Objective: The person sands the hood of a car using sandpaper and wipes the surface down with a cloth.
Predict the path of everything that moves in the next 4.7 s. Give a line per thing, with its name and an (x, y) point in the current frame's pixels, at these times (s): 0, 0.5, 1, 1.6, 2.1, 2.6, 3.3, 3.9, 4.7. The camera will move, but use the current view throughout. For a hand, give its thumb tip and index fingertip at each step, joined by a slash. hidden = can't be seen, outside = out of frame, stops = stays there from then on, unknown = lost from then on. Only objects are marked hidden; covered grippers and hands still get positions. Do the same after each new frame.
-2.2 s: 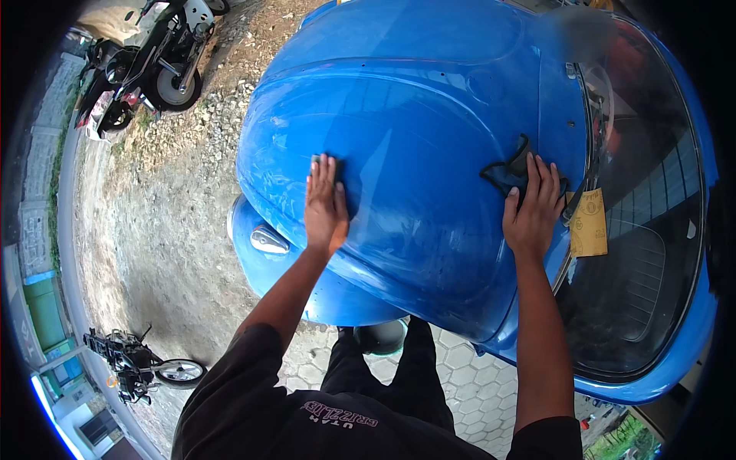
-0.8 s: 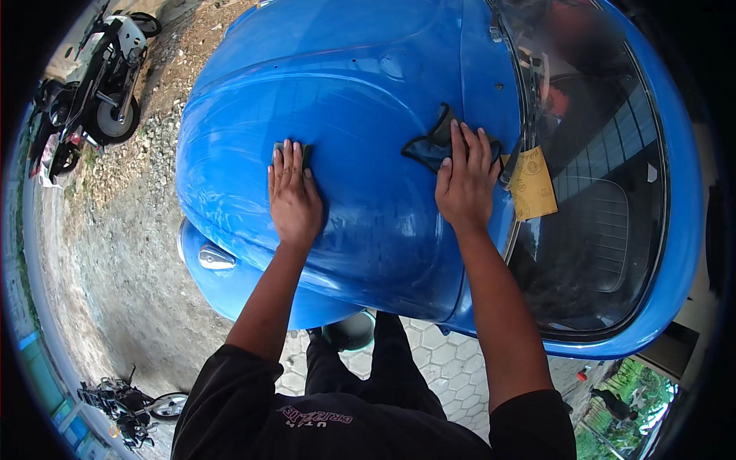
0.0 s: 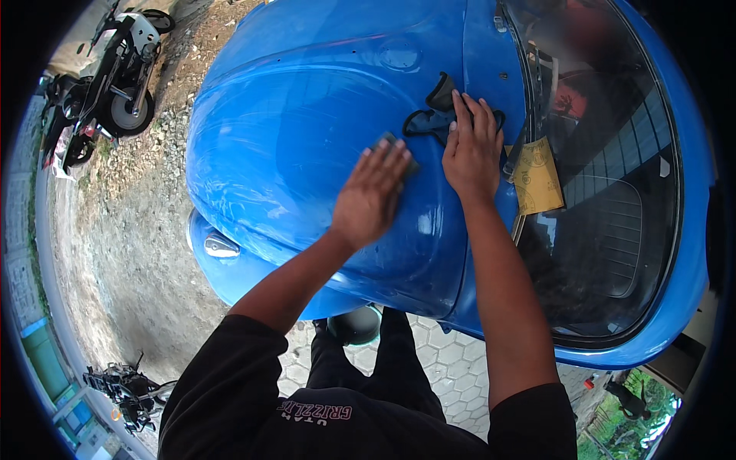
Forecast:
small gray sandpaper piece: (396, 155) (380, 168) (410, 221) (395, 164) (406, 203) (386, 253) (401, 225) (381, 253) (383, 250)
blue and gray cloth: (444, 117) (450, 120) (445, 117) (443, 114) (440, 112) (444, 115) (423, 123) (418, 120) (449, 241)
left hand: (395, 183)/(407, 150) (379, 198)/(394, 167) (404, 240)/(424, 210) (399, 204)/(417, 170) (397, 234)/(417, 203) (374, 275)/(399, 247) (393, 250)/(410, 220) (371, 277)/(394, 246) (381, 269)/(392, 242)
right hand: (457, 124)/(456, 93) (461, 126)/(461, 96) (456, 125)/(457, 95) (454, 122)/(456, 91) (451, 121)/(452, 89) (454, 121)/(462, 89) (446, 117)/(458, 87) (446, 115)/(457, 85) (453, 256)/(465, 237)

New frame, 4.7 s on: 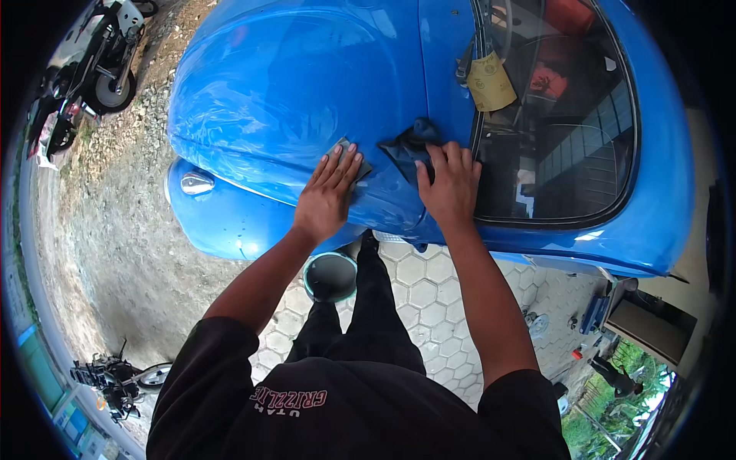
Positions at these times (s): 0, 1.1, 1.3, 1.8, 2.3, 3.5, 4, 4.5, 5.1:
small gray sandpaper piece: (350, 161) (364, 141) (371, 141) (367, 153) (370, 129) (360, 136) (356, 127) (359, 98) (364, 100)
blue and gray cloth: (414, 149) (429, 178) (434, 185) (433, 187) (431, 163) (422, 164) (422, 176) (455, 219) (450, 228)
left hand: (348, 182)/(357, 151) (372, 171)/(373, 134) (378, 168)/(377, 135) (371, 181)/(372, 145) (378, 154)/(376, 121) (373, 169)/(374, 140) (372, 162)/(369, 128) (363, 118)/(366, 88) unknown
right hand: (419, 164)/(429, 145) (448, 176)/(446, 163) (462, 185)/(455, 172) (451, 171)/(442, 162) (457, 193)/(447, 182) (445, 189)/(435, 181) (437, 162)/(436, 149) (469, 215)/(469, 194) (455, 228)/(448, 198)

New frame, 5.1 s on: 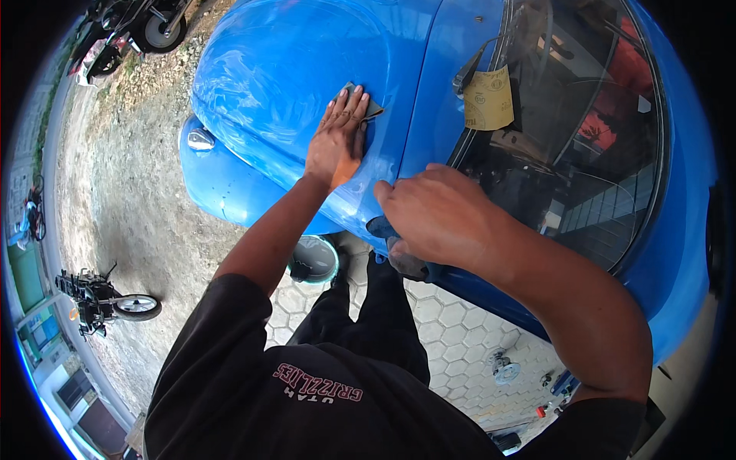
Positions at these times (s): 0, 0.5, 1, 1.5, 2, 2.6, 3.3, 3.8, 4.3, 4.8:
small gray sandpaper piece: (364, 98) (367, 101) (368, 94) (360, 113) (350, 129) (343, 72) (353, 156) (337, 152) (309, 98) (308, 127)
blue and gray cloth: (400, 246) (397, 231) (389, 230) (387, 229) (385, 227) (385, 226) (386, 230) (385, 229) (389, 226) (388, 221)
right hand: (405, 249)/(409, 215) (417, 213)/(413, 201) (413, 221)/(409, 214) (414, 227)/(407, 210) (411, 219)/(407, 206) (412, 222)/(406, 210) (404, 222)/(405, 207) (404, 222)/(405, 209) (413, 219)/(411, 206) (410, 212)/(409, 200)

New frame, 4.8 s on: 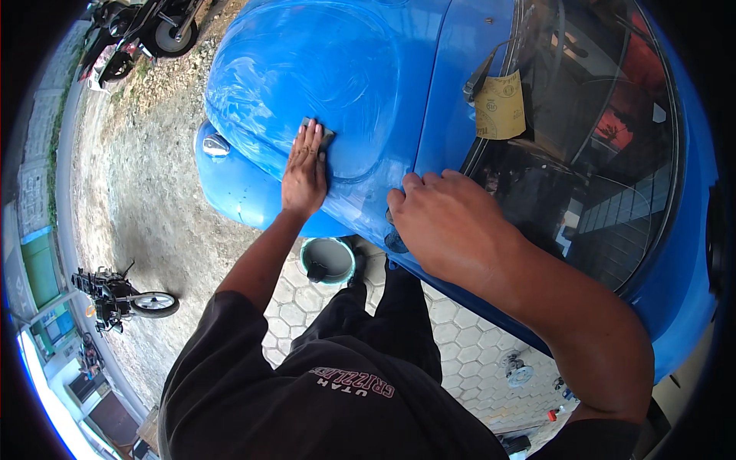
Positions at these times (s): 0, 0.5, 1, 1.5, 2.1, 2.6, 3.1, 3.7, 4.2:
small gray sandpaper piece: (316, 135) (335, 156) (325, 124) (301, 118) (320, 91) (308, 160) (279, 234) (265, 231) (247, 200)
blue and gray cloth: (394, 231) (397, 231) (396, 232) (393, 234) (408, 224) (410, 164) (341, 175) (396, 12) (334, 114)
left hand: (320, 154)/(318, 124) (335, 178)/(337, 146) (331, 146)/(330, 116) (311, 129)/(305, 103) (331, 105)/(325, 79) (307, 177)/(319, 170) (268, 245)/(286, 237) (252, 245)/(270, 235) (225, 213)/(245, 202)
right hand: (416, 222)/(415, 209) (419, 225)/(418, 213) (422, 224)/(418, 213) (418, 227)/(415, 214) (437, 224)/(431, 212) (446, 184)/(429, 130) (331, 180)/(306, 157) (368, 5)/outside (332, 132)/(314, 113)

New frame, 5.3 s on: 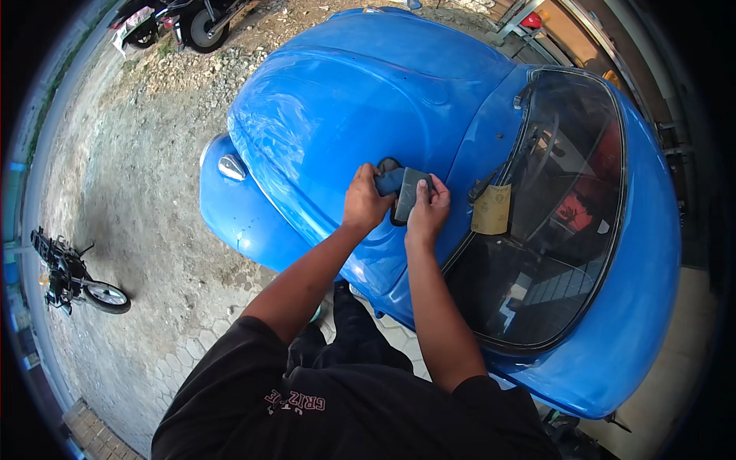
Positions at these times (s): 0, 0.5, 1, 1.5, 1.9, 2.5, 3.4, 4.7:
small gray sandpaper piece: (411, 194) (316, 200) (396, 202) hidden hidden hidden (372, 182) (373, 188)
blue and gray cloth: (389, 181) (301, 226) (320, 203) (388, 200) (381, 187) (393, 166) (332, 160) (294, 153)
left hand: (397, 202)/(383, 172) (316, 214)/(318, 210) (344, 207)/(331, 191) (416, 229)/(397, 173) (402, 192)/(393, 173) (422, 164)/(411, 166) (343, 132)/(345, 140) (310, 147)/(286, 138)
right hand: (421, 179)/(428, 176) (320, 194)/(322, 185) (403, 188)/(414, 182) (389, 181)/(380, 173) (389, 168)/(384, 166) (388, 175)/(399, 162) (371, 199)/(373, 175) (347, 216)/(389, 181)

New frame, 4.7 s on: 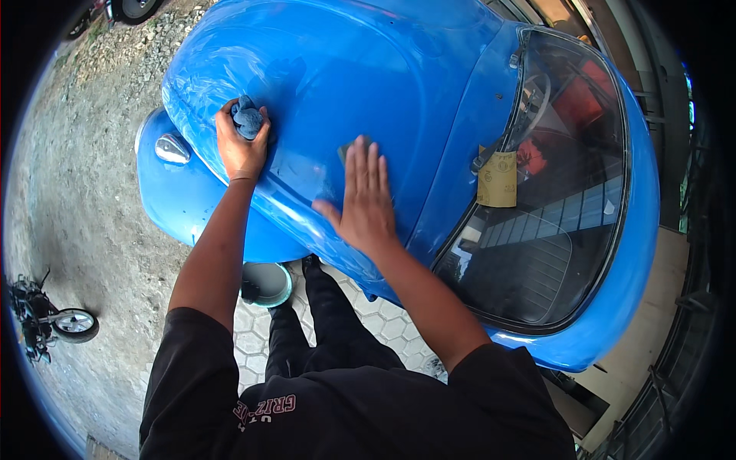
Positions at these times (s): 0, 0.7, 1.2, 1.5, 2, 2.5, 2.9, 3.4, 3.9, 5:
small gray sandpaper piece: (353, 155) (367, 110) (398, 109) (337, 169) (331, 187) (318, 187) (371, 177) (361, 156) (336, 146) (355, 204)
blue and gray cloth: (246, 120) (252, 115) (253, 113) (262, 121) (258, 114) (256, 113) (252, 117) (246, 117) (247, 117) (263, 111)
left hand: (267, 110)/(236, 102) (272, 106)/(241, 98) (274, 106)/(244, 98) (284, 116)/(253, 96) (284, 112)/(251, 92) (278, 106)/(246, 97) (273, 108)/(241, 97) (269, 109)/(239, 98) (267, 108)/(236, 97) (282, 105)/(251, 93)
right hand: (322, 192)/(372, 146) (314, 164)/(355, 107) (341, 143)/(397, 106) (308, 220)/(340, 158) (317, 248)/(328, 183) (320, 251)/(315, 183) (337, 231)/(367, 172) (312, 200)/(362, 150) (304, 200)/(340, 137) (355, 266)/(342, 201)

